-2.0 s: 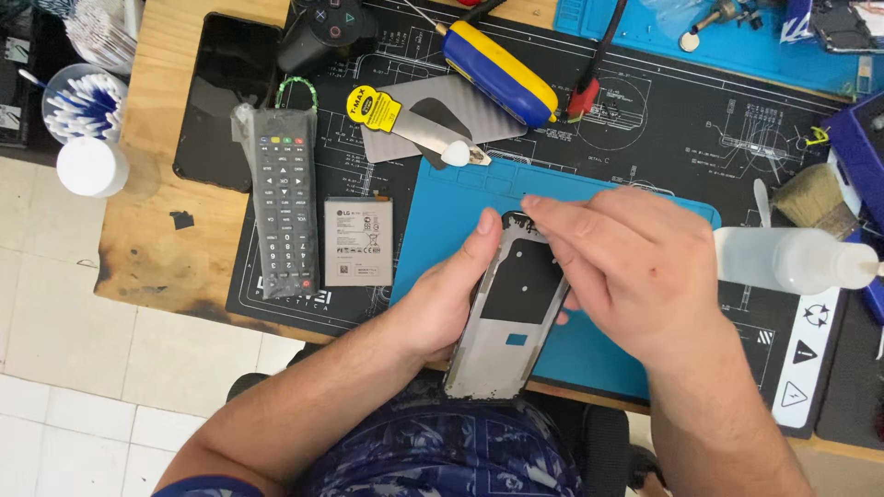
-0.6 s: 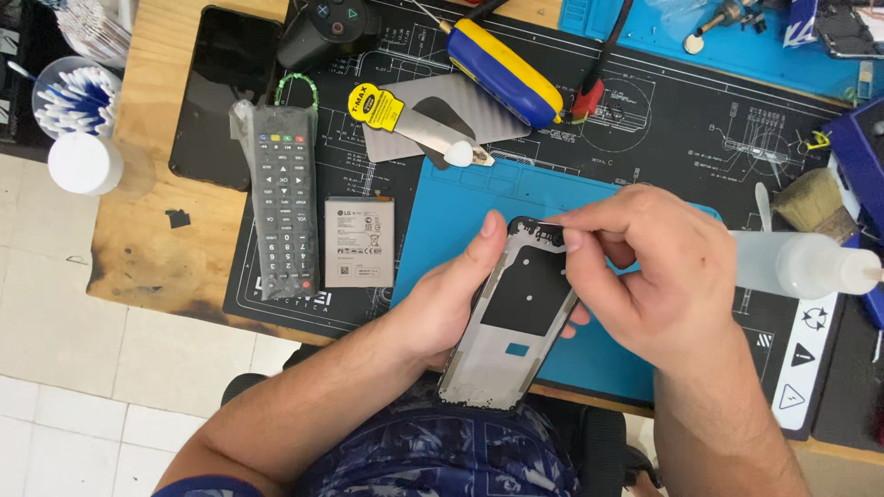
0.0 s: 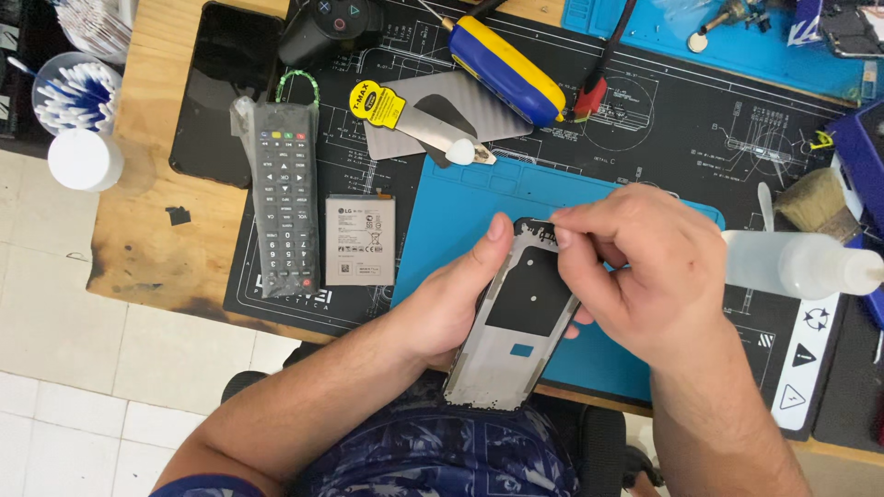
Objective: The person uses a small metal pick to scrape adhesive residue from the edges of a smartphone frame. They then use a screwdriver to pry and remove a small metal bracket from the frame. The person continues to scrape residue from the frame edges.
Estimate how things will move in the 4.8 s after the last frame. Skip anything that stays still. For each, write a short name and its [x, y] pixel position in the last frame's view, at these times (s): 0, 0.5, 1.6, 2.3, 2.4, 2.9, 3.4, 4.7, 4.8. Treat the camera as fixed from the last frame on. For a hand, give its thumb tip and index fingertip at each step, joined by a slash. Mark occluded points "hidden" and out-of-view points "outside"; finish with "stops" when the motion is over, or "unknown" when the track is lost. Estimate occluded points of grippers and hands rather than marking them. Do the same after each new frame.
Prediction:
right hand: [567, 219]/[561, 227] [586, 205]/[570, 235] [558, 220]/[552, 228] [581, 211]/[564, 230] [571, 211]/[556, 226] [580, 214]/[562, 233] [570, 216]/[557, 231] stops

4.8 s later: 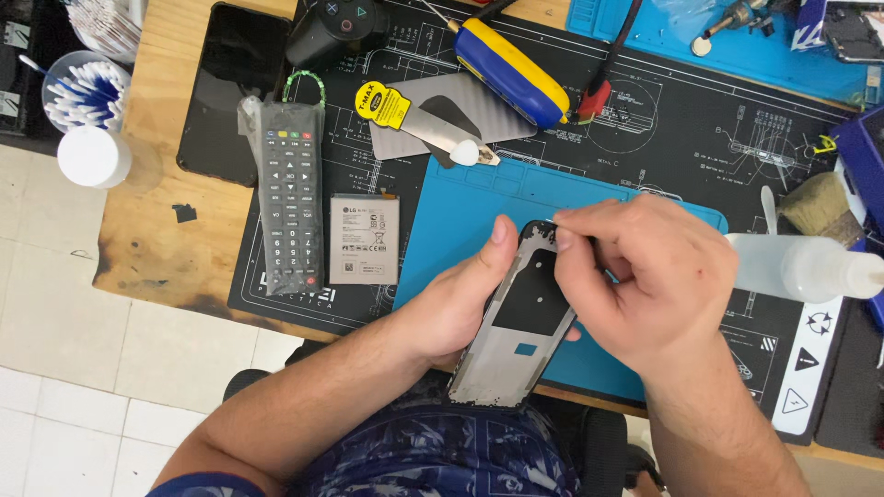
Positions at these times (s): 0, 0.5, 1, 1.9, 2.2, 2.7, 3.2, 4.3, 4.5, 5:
silver and black smartphone frame: [517, 315] [516, 316] [513, 314] [491, 271] [446, 241] [386, 216] [380, 220] [384, 221] [375, 221] [378, 217]
small thin metal pick: [551, 222] [563, 245] [572, 257] [562, 245] [544, 245] [468, 329] [458, 320] [432, 307] [444, 311] [447, 310]
left hand: [500, 220]/[576, 299] [512, 228]/[579, 310] [507, 209]/[571, 291] [433, 168]/[540, 163] [340, 164]/[480, 119] [208, 188]/[365, 103] [199, 197]/[356, 123] [239, 198]/[365, 134] [230, 202]/[358, 136] [234, 196]/[357, 132]
right hand: [577, 219]/[562, 229] [555, 217]/[547, 226] [580, 222]/[567, 231] [599, 236]/[578, 242] [574, 255]/[547, 230] [489, 345]/[478, 329] [480, 335]/[473, 322] [451, 324]/[446, 310] [463, 331]/[456, 318] [467, 330]/[460, 318]

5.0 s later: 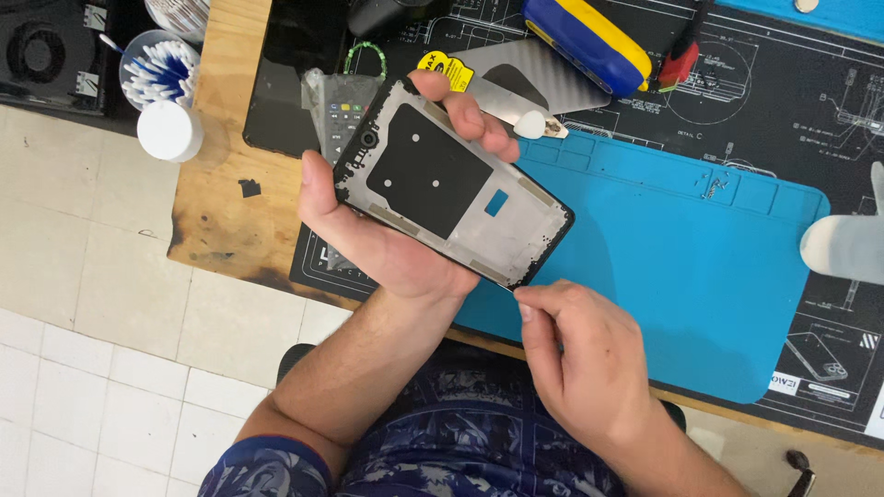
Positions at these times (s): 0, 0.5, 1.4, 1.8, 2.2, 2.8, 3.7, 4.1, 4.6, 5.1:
left hand: [311, 159]/[437, 89] [315, 147]/[439, 85] [313, 141]/[437, 83] [316, 145]/[438, 89] [321, 149]/[443, 97] [328, 149]/[452, 96] [324, 149]/[441, 95] stops

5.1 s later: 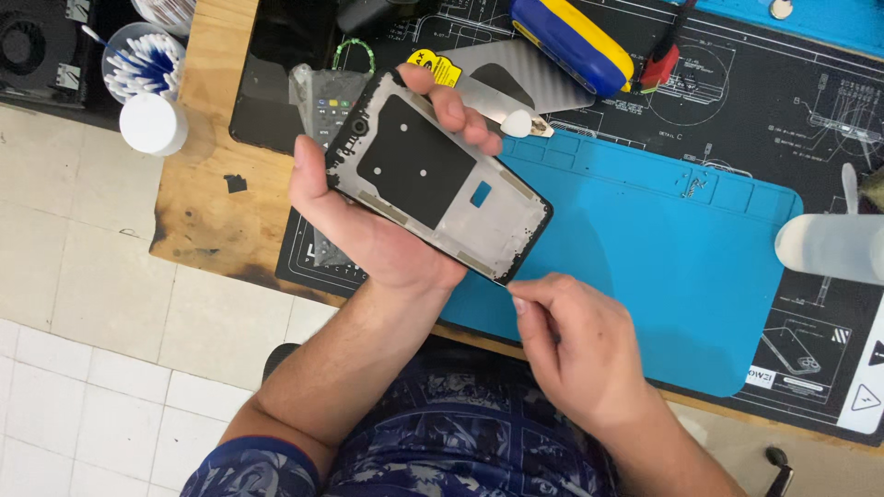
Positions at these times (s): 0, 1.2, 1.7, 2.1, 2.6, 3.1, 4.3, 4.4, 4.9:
silver and black smartphone frame: [438, 177] [443, 175] [447, 178] [453, 179] [456, 185] [451, 186] stops
small thin metal pick: [501, 284] [499, 283] [517, 286] [517, 293] [518, 301] [508, 287] [496, 278] stops
left hand: [304, 142]/[423, 86] [311, 130]/[428, 82] [314, 128]/[435, 82] [317, 124]/[440, 88] [325, 127]/[446, 92] [323, 144]/[425, 96] [320, 152]/[422, 97] stops
right hand: [524, 304]/[516, 289] [517, 300]/[510, 288] [539, 300]/[530, 287] [596, 302]/[568, 269] [537, 303]/[534, 303] [524, 297]/[522, 286] [510, 290]/[508, 286] stops

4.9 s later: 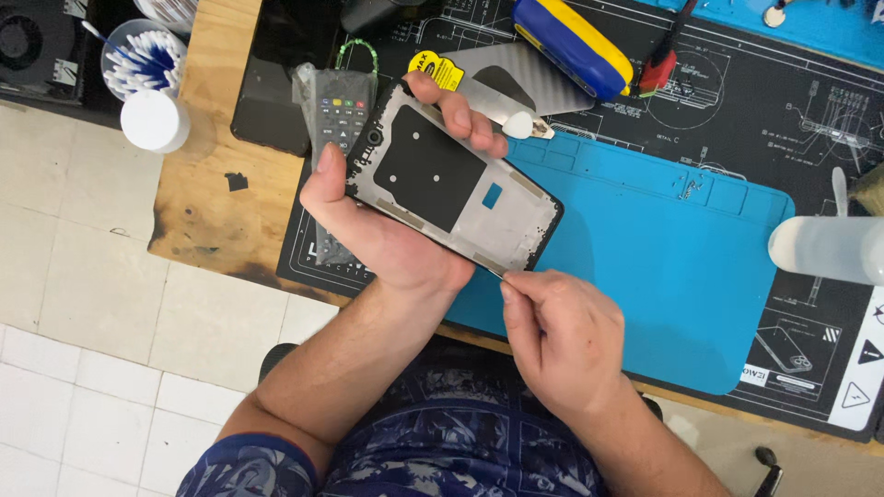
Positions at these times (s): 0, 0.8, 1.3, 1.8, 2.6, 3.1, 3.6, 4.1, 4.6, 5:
silver and black smartphone frame: [454, 182] [465, 188] [480, 206] [486, 214] [488, 221] [487, 206] stops
small thin metal pick: [497, 275] [486, 269] [463, 257] [469, 262] [517, 238] [618, 236] [605, 249] stops
left hand: [329, 151]/[429, 100] [352, 162]/[444, 114] [388, 162]/[482, 140] [407, 169]/[499, 149] [383, 145]/[495, 139] [359, 132]/[477, 111] [360, 142]/[468, 108] [357, 143]/[463, 110] [357, 148]/[462, 113] [360, 150]/[460, 115]
right hand: [513, 289]/[511, 285] [500, 285]/[498, 276] [476, 272]/[472, 266] [480, 274]/[475, 271] [537, 256]/[534, 240] [625, 245]/[618, 242] [603, 255]/[597, 253] [604, 251]/[598, 247] stops

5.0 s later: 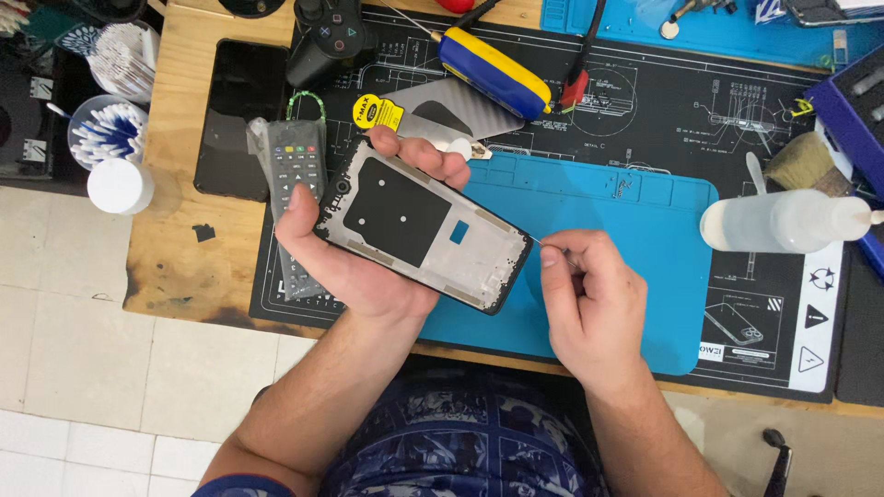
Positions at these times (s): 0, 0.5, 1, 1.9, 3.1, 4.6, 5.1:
silver and black smartphone frame: [424, 225] [437, 233] [451, 248] [463, 257] [487, 264] [496, 273] [489, 267]
small thin metal pick: [547, 248] [533, 237] [503, 211] [483, 195] hidden [533, 200] [509, 207]
left hand: [302, 192]/[387, 151] [327, 202]/[413, 160] [355, 228]/[439, 178] [387, 224]/[465, 163] [437, 221]/[497, 173] [453, 213]/[520, 199] [419, 217]/[486, 186]
right hand: [552, 252]/[548, 252] [544, 243]/[545, 244] [518, 222]/[518, 219] [504, 202]/[504, 203] [516, 190]/[508, 188] [549, 208]/[552, 205] [527, 217]/[527, 215]

